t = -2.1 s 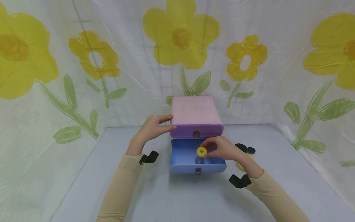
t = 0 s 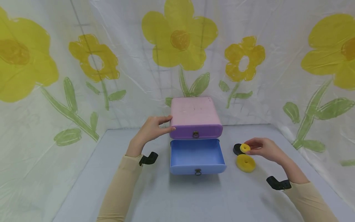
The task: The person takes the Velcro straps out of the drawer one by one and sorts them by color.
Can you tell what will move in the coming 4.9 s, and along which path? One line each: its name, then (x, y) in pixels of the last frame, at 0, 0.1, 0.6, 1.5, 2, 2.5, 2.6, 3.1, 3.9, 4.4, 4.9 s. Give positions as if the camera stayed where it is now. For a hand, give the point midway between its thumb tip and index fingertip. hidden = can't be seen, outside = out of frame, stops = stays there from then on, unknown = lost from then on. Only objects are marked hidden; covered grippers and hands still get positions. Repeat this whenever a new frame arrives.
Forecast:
small yellow Velcro roll: (245, 148) (247, 149) (253, 152) (258, 158) (258, 160) stops
right hand: (243, 149) (245, 150) (251, 153) (256, 159) (256, 161) (256, 162) (256, 162) (256, 156) (244, 151) (234, 155) (223, 163)

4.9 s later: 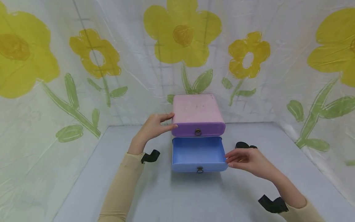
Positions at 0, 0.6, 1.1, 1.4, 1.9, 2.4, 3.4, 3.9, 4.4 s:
blue plastic drawer: (199, 156) (199, 156) (199, 156) (199, 156) (198, 154) (198, 152) (197, 144) stops
right hand: (226, 162) (212, 176) (204, 179) (201, 177) (199, 172) (199, 166) (197, 153) (197, 150) (197, 150)

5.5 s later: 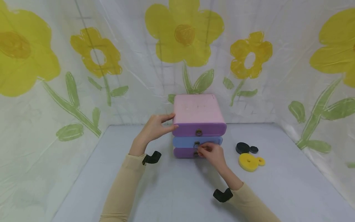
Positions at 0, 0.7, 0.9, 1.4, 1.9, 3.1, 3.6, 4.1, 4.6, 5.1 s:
purple plastic drawer: (194, 153) (194, 153) (194, 153) (196, 153) (196, 153) (197, 158) (197, 162) (197, 164) stops
right hand: (196, 149) (198, 156) (196, 159) (195, 158) (196, 159) (196, 167) (196, 175) (196, 180) (197, 184) (200, 184)

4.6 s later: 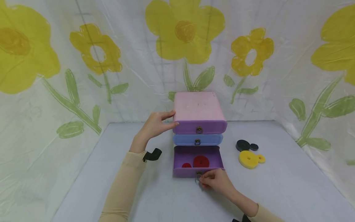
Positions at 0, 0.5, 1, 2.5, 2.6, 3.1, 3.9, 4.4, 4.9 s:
right hand: (197, 181) (200, 181) (206, 176) (199, 161) stops

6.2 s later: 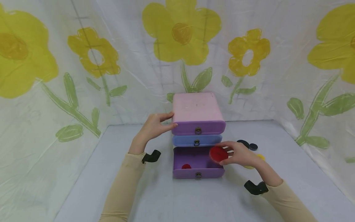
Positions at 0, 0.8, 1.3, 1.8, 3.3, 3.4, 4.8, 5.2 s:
large red Velcro roll: (219, 155) (232, 158) (241, 164) (249, 170) (255, 175) stops
right hand: (216, 155) (230, 158) (238, 163) (246, 169) (253, 176) (252, 175) (254, 170) (248, 160)

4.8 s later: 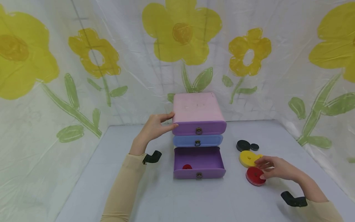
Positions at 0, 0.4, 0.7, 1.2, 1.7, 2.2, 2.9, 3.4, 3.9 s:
right hand: (255, 170) (249, 160) (243, 157) (230, 153) (218, 154) (205, 158) (191, 163) (186, 166) (186, 167)

